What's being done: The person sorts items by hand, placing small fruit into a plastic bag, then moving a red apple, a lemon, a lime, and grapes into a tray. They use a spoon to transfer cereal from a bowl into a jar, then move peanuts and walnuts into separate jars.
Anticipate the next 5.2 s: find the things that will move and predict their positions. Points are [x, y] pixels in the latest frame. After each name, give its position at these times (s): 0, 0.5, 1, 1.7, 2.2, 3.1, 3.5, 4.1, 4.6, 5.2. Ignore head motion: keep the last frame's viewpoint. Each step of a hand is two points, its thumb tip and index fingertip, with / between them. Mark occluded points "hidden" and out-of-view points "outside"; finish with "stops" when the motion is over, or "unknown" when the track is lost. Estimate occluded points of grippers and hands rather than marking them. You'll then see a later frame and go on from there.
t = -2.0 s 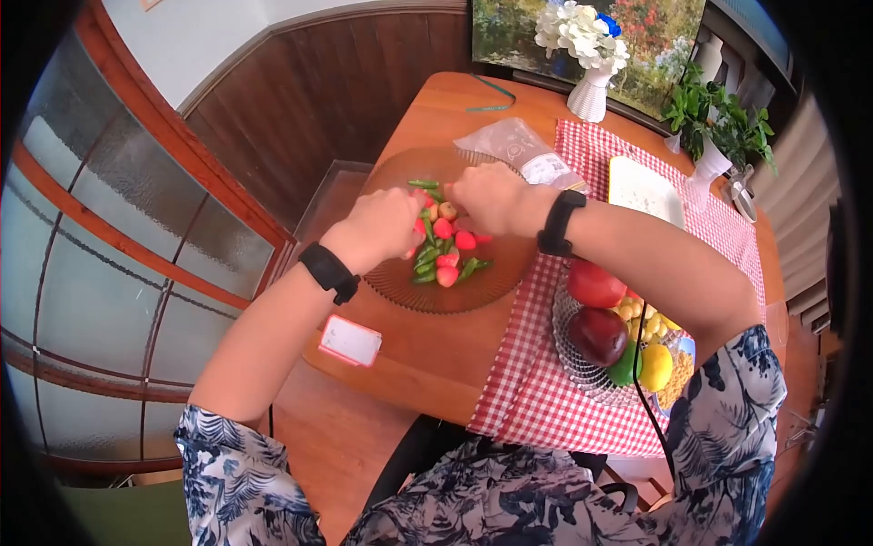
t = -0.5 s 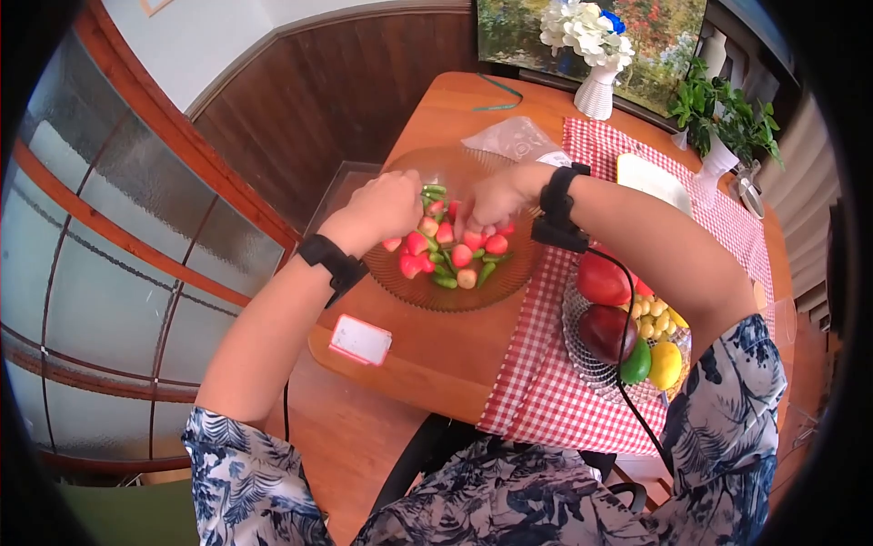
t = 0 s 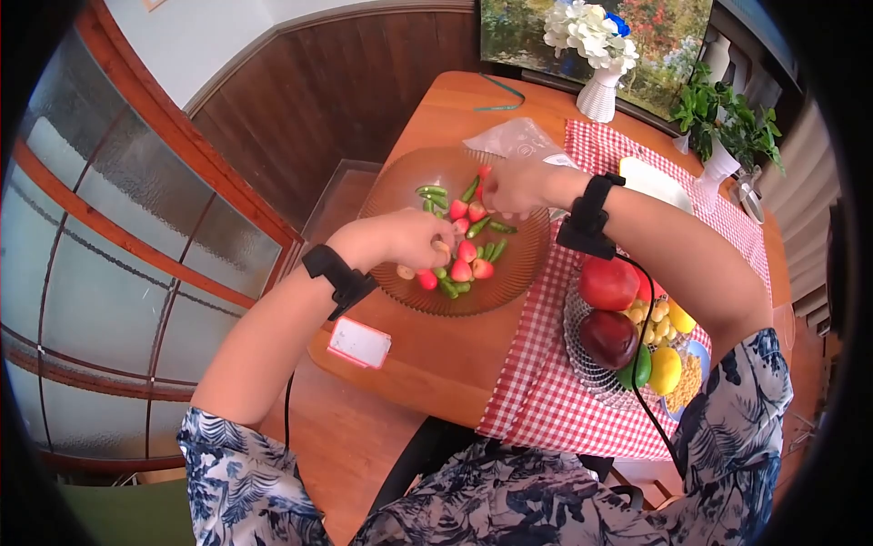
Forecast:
pile of small red fruits and green peppers: [457, 246] [448, 247] [444, 251] [456, 246] [450, 239] [454, 237] [455, 237] [456, 232] [452, 235] [441, 234]
left hand: [440, 256]/[448, 244] [436, 207]/[437, 200] [417, 201]/[401, 212] [438, 165]/[445, 206] [430, 172]/[410, 225] [426, 154]/[426, 206] [427, 144]/[451, 196] [438, 163]/[437, 214] [407, 155]/[406, 208] [416, 156]/[421, 210]
right hand: [487, 205]/[497, 211] [469, 210]/[469, 213] [479, 260]/[472, 269] [457, 188]/[459, 223] [453, 213]/[466, 240] [463, 192]/[476, 214] [465, 186]/[463, 223] [477, 193]/[479, 228] [475, 186]/[462, 209] [447, 240]/[464, 261]

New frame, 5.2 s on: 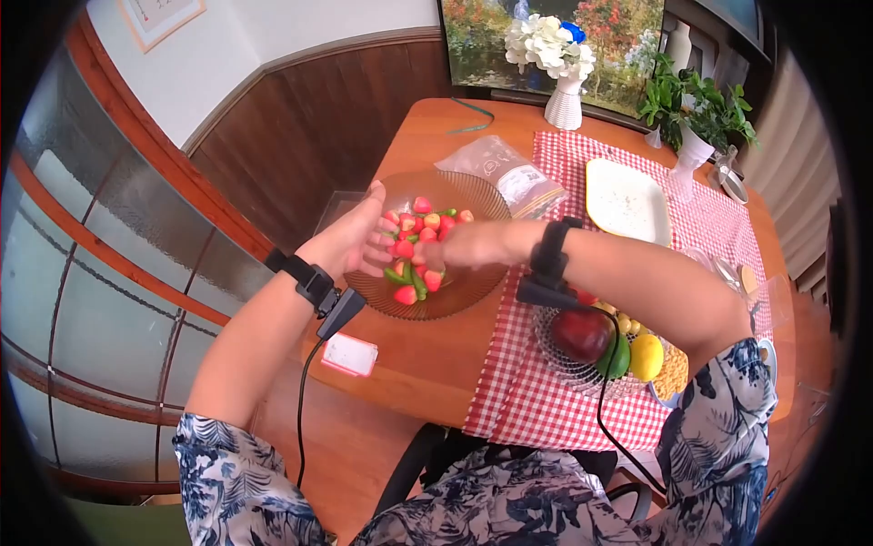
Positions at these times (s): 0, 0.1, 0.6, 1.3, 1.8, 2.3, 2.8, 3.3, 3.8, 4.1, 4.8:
pile of small red fruits and green peppers: [420, 251] [418, 251] [419, 253] [412, 222] stops
oblong red tomato: [578, 292] [578, 292] [578, 292] [578, 292] [582, 282] [677, 261] [643, 198] [625, 210] stops
left hand: [384, 181]/[396, 229] [382, 187]/[397, 237] [370, 166]/[392, 210] [576, 290]/[560, 254] [577, 304]/[589, 255] [678, 283]/[678, 207] [644, 208]/[640, 175] [622, 224]/[629, 187] [627, 220]/[618, 191] [629, 223]/[621, 195] [636, 225]/[624, 195]
right hand: [413, 251]/[435, 271] [419, 218]/[438, 240] [425, 178]/[414, 214] [690, 272]/[677, 262] [691, 333]/[686, 310] [684, 305]/[700, 222] [649, 226]/[648, 183] [636, 229]/[634, 200] [641, 222]/[641, 200] [643, 218]/[643, 201] [644, 201]/[644, 208]

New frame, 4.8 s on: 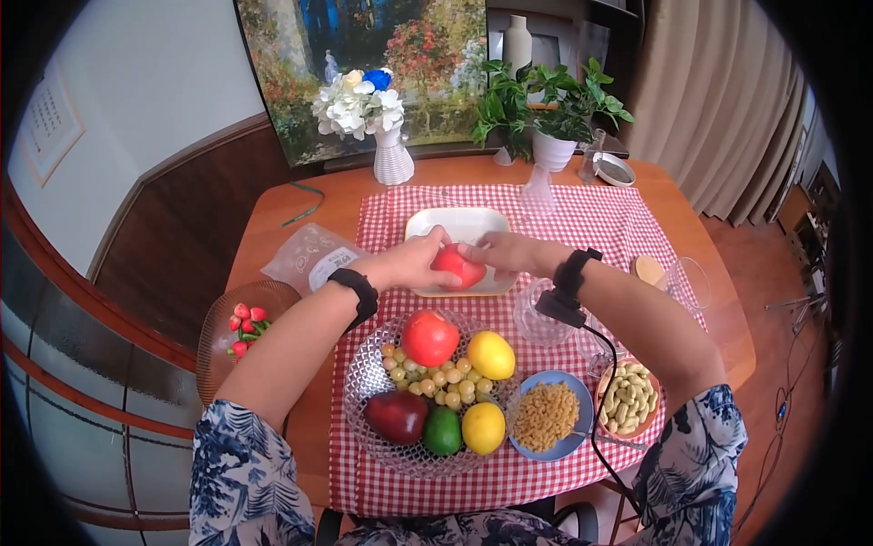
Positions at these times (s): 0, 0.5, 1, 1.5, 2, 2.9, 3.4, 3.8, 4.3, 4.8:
oblong red tomato: [458, 266] [458, 262] [451, 248] [365, 264] [337, 283] [328, 284] stops
yellow lemon: [491, 355] [491, 355] [491, 355] [491, 355] [491, 355] [498, 311] [458, 271] [458, 273] [452, 274] [449, 273]
clear plastic zip bag: [314, 259] [314, 259] [309, 265] [330, 279] [328, 288] [342, 321] [351, 303] stops
left hand: [458, 281]/[447, 247] [457, 271]/[451, 247] [379, 275]/[364, 254] [320, 250]/[319, 251] [314, 248]/[312, 245] [344, 301]/[348, 277] [430, 258]/[429, 245] [445, 279]/[444, 257] [442, 283]/[438, 262] [438, 286]/[438, 259]
right hand: [459, 253]/[478, 251] [456, 258]/[475, 254] [448, 243]/[467, 245] [354, 279]/[382, 259] [339, 301]/[340, 276] [502, 345]/[504, 299] [465, 285]/[469, 254] [463, 275]/[467, 255] [463, 279]/[465, 257] [469, 253]/[482, 252]

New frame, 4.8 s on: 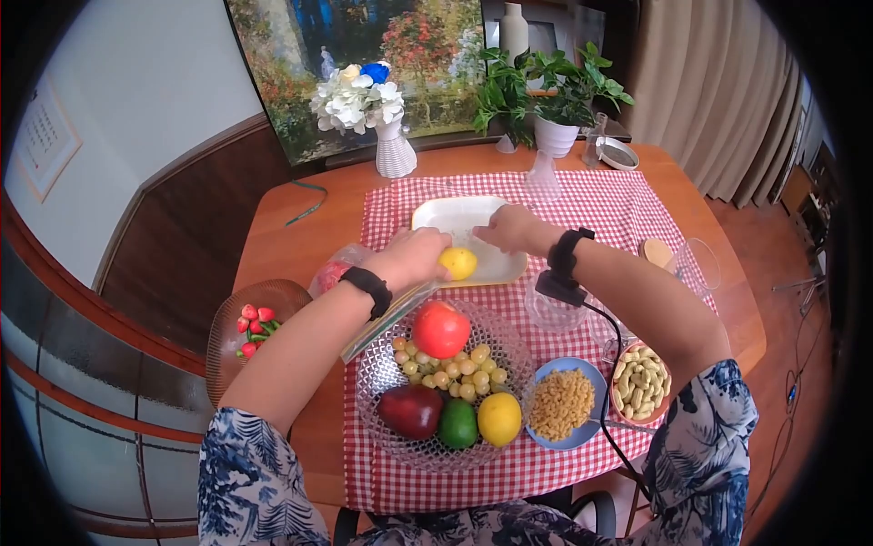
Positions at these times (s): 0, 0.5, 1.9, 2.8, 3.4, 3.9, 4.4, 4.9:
oblong red tomato: [333, 278] [333, 278] hidden [355, 290] [332, 282] stops
yellow lemon: [457, 263] [456, 263] [460, 262] [364, 310] [347, 293] [354, 320] hidden hidden
yellow lemon: [499, 418] [499, 418] [499, 418] [499, 418] [499, 418] [506, 304] [485, 262] [479, 262]
clear plastic zip bag: [355, 291] [355, 291] [361, 308] [360, 295] [340, 265] [365, 309] [347, 274] [347, 274]
left hand: [447, 277]/[446, 249] [448, 273]/[445, 247] [382, 288]/[370, 271] [343, 256]/[341, 259] [298, 242]/[299, 240] [356, 304]/[350, 294] [457, 256]/[460, 237] [467, 273]/[473, 242]
right hand: [477, 242]/[489, 241] [465, 266]/[465, 247] [459, 264]/[475, 249] [365, 281]/[350, 215] [507, 450]/[476, 405] [505, 352]/[486, 296] [469, 272]/[485, 239] [486, 270]/[483, 245]

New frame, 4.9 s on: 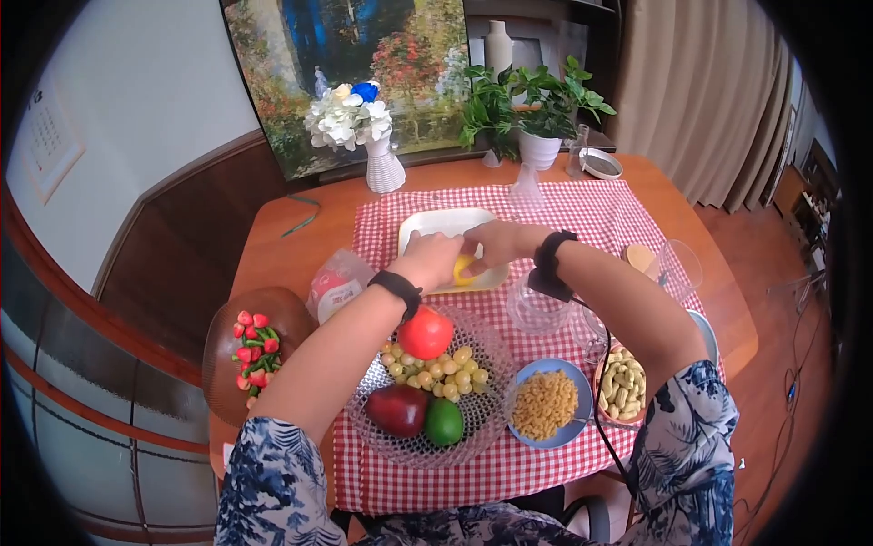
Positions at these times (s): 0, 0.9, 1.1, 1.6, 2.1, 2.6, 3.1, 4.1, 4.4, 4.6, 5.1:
round red tomato: [426, 332] [426, 332] [426, 332] [426, 332] [426, 332] [426, 332] [426, 332] [424, 331] [447, 257] [463, 257] [467, 265]
yellow lemon: hidden hidden hidden hidden hidden [340, 331] [339, 315] [335, 350] [333, 346] hidden hidden
yellow lemon: [464, 270] [463, 269] [465, 270] [458, 270] [459, 269] [398, 299] [344, 273] [353, 324] [353, 325] hidden hidden
clear plastic zip bag: [341, 285] [341, 285] [341, 285] [341, 285] [341, 285] [355, 313] [345, 289] [361, 324] [332, 293] stops
left hand: [451, 280]/[456, 251] [452, 274]/[450, 250] [455, 280]/[451, 254] [451, 275]/[445, 246] [457, 260]/[446, 248] [346, 295]/[342, 280] [321, 270]/[325, 266] [351, 317]/[353, 300] [380, 290]/[373, 260] [435, 274]/[431, 247] [457, 283]/[453, 249]
right hand: [468, 277]/[467, 254] [470, 276]/[471, 256] [468, 272]/[472, 255] [465, 269]/[465, 252] [464, 280]/[476, 262] [411, 319]/[418, 285] [345, 277]/[352, 230] [439, 356]/[398, 323] [447, 280]/[446, 229] [465, 268]/[470, 229] [462, 263]/[476, 245]

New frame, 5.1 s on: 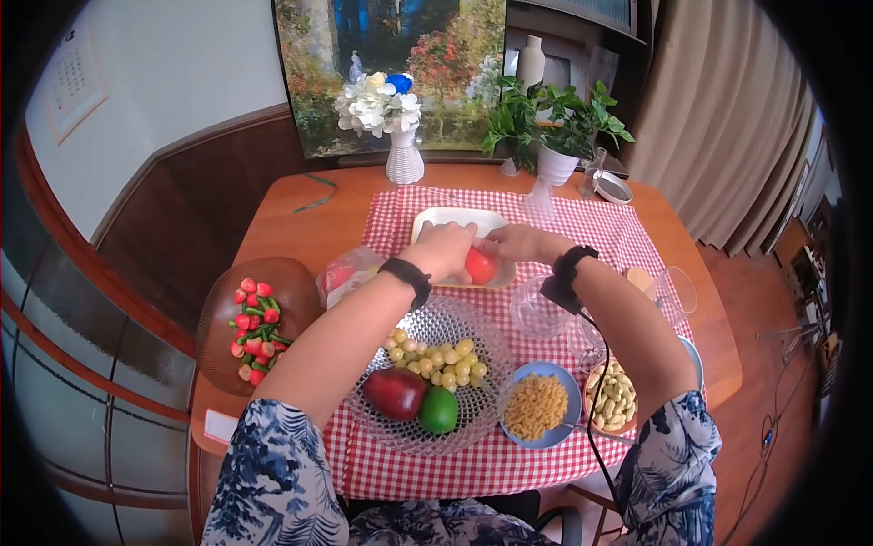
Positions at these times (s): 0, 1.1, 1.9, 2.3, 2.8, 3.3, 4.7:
round red tomato: [476, 263] [479, 261] [475, 262] [479, 261] [428, 266] [353, 290] [361, 313]
yellow lemon: hidden hidden hidden hidden [346, 318] [338, 317] [337, 334]
clear plastic zip bag: [349, 276] [349, 276] [349, 276] [349, 276] [363, 303] [346, 295] [357, 324]
left hand: [467, 278]/[467, 245] [469, 276]/[469, 242] [471, 274]/[469, 234] [474, 259]/[461, 240] [365, 301]/[352, 273] [330, 262]/[337, 258] [399, 276]/[392, 252]
right hand: [474, 259]/[487, 246] [483, 266]/[487, 240] [484, 272]/[481, 240] [480, 269]/[485, 242] [438, 272]/[443, 245] [353, 321]/[372, 267] [448, 432]/[460, 389]

